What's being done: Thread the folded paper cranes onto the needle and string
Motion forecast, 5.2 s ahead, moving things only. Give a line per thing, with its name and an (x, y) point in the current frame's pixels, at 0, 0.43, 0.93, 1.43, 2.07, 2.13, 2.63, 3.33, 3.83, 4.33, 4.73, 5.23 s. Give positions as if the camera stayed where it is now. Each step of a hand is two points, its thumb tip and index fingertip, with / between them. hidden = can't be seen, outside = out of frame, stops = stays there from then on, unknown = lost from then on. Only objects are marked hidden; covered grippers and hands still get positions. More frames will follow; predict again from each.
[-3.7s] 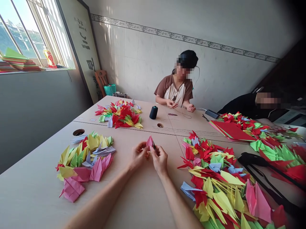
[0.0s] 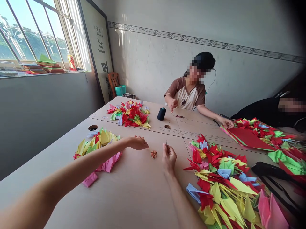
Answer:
green paper crane: (116, 138) (117, 139) (118, 139) (119, 140) (121, 134) (125, 132) (154, 138) (156, 142) stops
small dark thread snips: (167, 147) (167, 148) (167, 148) (167, 148) (167, 147) (167, 147) (167, 148) (162, 148) stops
right hand: (165, 145)/(163, 148) (165, 145)/(162, 147) (165, 145)/(162, 148) (165, 145)/(163, 147) (165, 145)/(162, 147) (165, 145)/(162, 147) (163, 146)/(163, 146) (159, 149)/(160, 143) (157, 149)/(156, 144) (157, 149)/(156, 144) (158, 148)/(157, 147) (159, 148)/(157, 147)

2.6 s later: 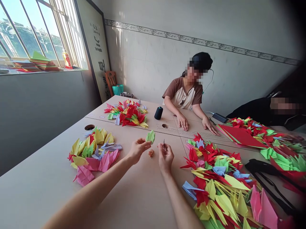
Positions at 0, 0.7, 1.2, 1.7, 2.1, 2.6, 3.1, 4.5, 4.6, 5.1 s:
small dark thread snips: (164, 146) (158, 147) (156, 148) (156, 148) (158, 148) (158, 147) (156, 147) (155, 147) (155, 146) (158, 144)
left hand: (152, 142)/(147, 143) (152, 146)/(153, 139) (149, 146)/(152, 140) (150, 144)/(152, 142) (151, 144)/(153, 145) (153, 145)/(153, 150) (152, 143)/(151, 148) (150, 139)/(147, 147) (150, 139)/(148, 146) (145, 136)/(147, 145)
right hand: (160, 144)/(160, 145) (156, 148)/(157, 142) (154, 148)/(153, 143) (154, 148)/(153, 143) (155, 147)/(154, 145) (156, 147)/(154, 146) (154, 146)/(152, 143) (151, 146)/(151, 149) (152, 146)/(151, 148) (154, 144)/(153, 147)

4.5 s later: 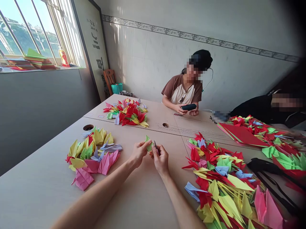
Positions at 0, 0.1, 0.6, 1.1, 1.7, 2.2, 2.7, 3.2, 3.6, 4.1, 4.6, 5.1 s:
small dark thread snips: (156, 148) (156, 147) (160, 145) (160, 145) (161, 144) (161, 145) (155, 148) (156, 148) (157, 147) (162, 145) (160, 147) (160, 146)
left hand: (151, 140)/(149, 148) (151, 140)/(149, 147) (146, 137)/(148, 146) (151, 141)/(152, 136) (153, 145)/(150, 142) (150, 143)/(151, 139) (150, 144)/(151, 139) (150, 146)/(153, 140) (149, 144)/(151, 139) (149, 144)/(150, 139) (152, 147)/(152, 141) (151, 146)/(151, 141)
right hand: (153, 147)/(152, 150) (153, 147)/(152, 149) (155, 145)/(155, 147) (157, 144)/(156, 146) (158, 144)/(156, 144) (158, 145)/(158, 142) (153, 148)/(152, 146) (154, 147)/(152, 146) (155, 147)/(154, 146) (160, 145)/(161, 143) (156, 146)/(156, 145) (156, 146)/(156, 145)

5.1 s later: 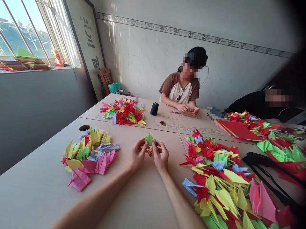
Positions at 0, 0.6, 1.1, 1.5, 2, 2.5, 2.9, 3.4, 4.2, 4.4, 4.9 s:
green paper crane: (149, 139) (148, 138) (149, 139) (149, 138) (149, 139) (149, 139) (146, 137) (141, 136) stops
small dark thread snips: (157, 144) (157, 144) (156, 145) (156, 145) (156, 145) (156, 144) (155, 145) (150, 148) stops
left hand: (148, 144)/(148, 139) (147, 142)/(146, 137) (148, 144)/(149, 140) (148, 144)/(149, 140) (148, 144)/(148, 139) (149, 144)/(149, 141) (147, 141)/(147, 144) stops
right hand: (153, 144)/(153, 144) (154, 144)/(153, 144) (152, 145)/(152, 143) (153, 144)/(152, 143) (153, 144)/(152, 143) (153, 144)/(152, 143) (152, 144)/(152, 142) (148, 148)/(147, 147) stops

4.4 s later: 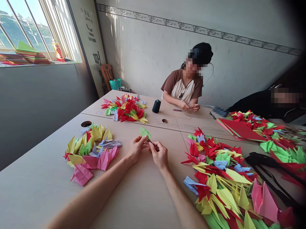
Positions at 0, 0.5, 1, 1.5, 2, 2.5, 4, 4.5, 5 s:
green paper crane: (145, 134) (145, 134) (145, 133) (148, 135) (149, 139) (143, 134) (145, 134) (149, 138) (149, 140)
small dark thread snips: (154, 146) (154, 146) (155, 145) (158, 142) (155, 145) (155, 145) (154, 145) (159, 142) (155, 145)
left hand: (147, 137)/(147, 139) (147, 137)/(147, 140) (148, 137)/(148, 139) (150, 139)/(150, 142) (148, 137)/(154, 143) (146, 136)/(147, 138) (148, 137)/(150, 138) (153, 142)/(154, 146) (151, 140)/(152, 144)
right hand: (151, 144)/(149, 145) (151, 143)/(149, 145) (151, 143)/(150, 146) (154, 141)/(153, 140) (152, 144)/(152, 143) (151, 144)/(152, 141) (151, 143)/(149, 145) (156, 141)/(156, 138) (153, 143)/(151, 141)

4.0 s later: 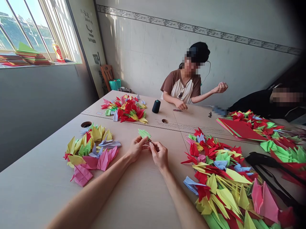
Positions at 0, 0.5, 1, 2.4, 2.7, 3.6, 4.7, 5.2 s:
green paper crane: (144, 134) (149, 138) (149, 140) hidden hidden hidden hidden hidden
yellow paper crane: (108, 135) (108, 135) (108, 135) (108, 135) (108, 135) (108, 135) (152, 142) (147, 141)
small dark thread snips: (154, 145) (159, 142) (155, 145) (161, 142) (161, 142) (162, 143) (160, 144) (156, 145)
left hand: (147, 137)/(149, 138) (152, 142)/(154, 146) (150, 141)/(151, 145) (114, 105)/(114, 106) (120, 96)/(120, 96) (106, 133)/(112, 131) (149, 136)/(151, 129) (148, 143)/(150, 143)
right hand: (151, 144)/(149, 145) (156, 141)/(156, 138) (153, 143)/(151, 141) (158, 140)/(157, 140) (159, 140)/(158, 139) (159, 141)/(158, 140) (157, 142)/(155, 140) (153, 144)/(152, 143)

